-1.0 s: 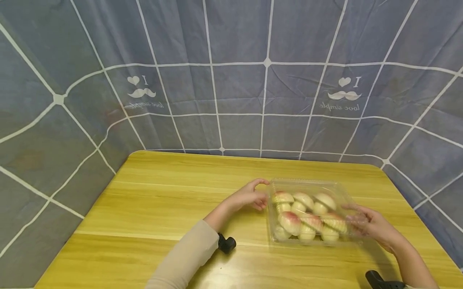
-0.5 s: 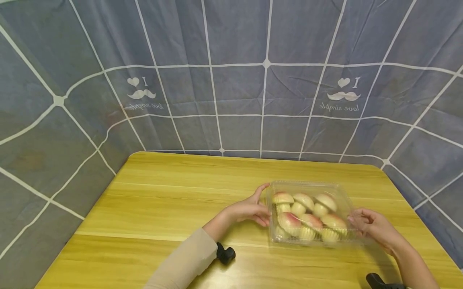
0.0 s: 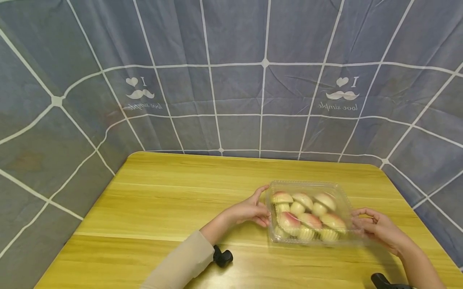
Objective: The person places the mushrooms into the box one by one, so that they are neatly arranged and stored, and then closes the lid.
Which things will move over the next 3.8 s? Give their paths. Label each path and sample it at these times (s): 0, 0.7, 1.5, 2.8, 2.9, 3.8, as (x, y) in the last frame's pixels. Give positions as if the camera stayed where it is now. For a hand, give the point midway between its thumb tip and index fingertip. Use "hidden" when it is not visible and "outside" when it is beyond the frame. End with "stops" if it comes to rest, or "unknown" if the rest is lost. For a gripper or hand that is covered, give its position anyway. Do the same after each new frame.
left hand: (267, 200) (267, 203) (269, 215) stops
right hand: (352, 218) (357, 223) (357, 227) stops

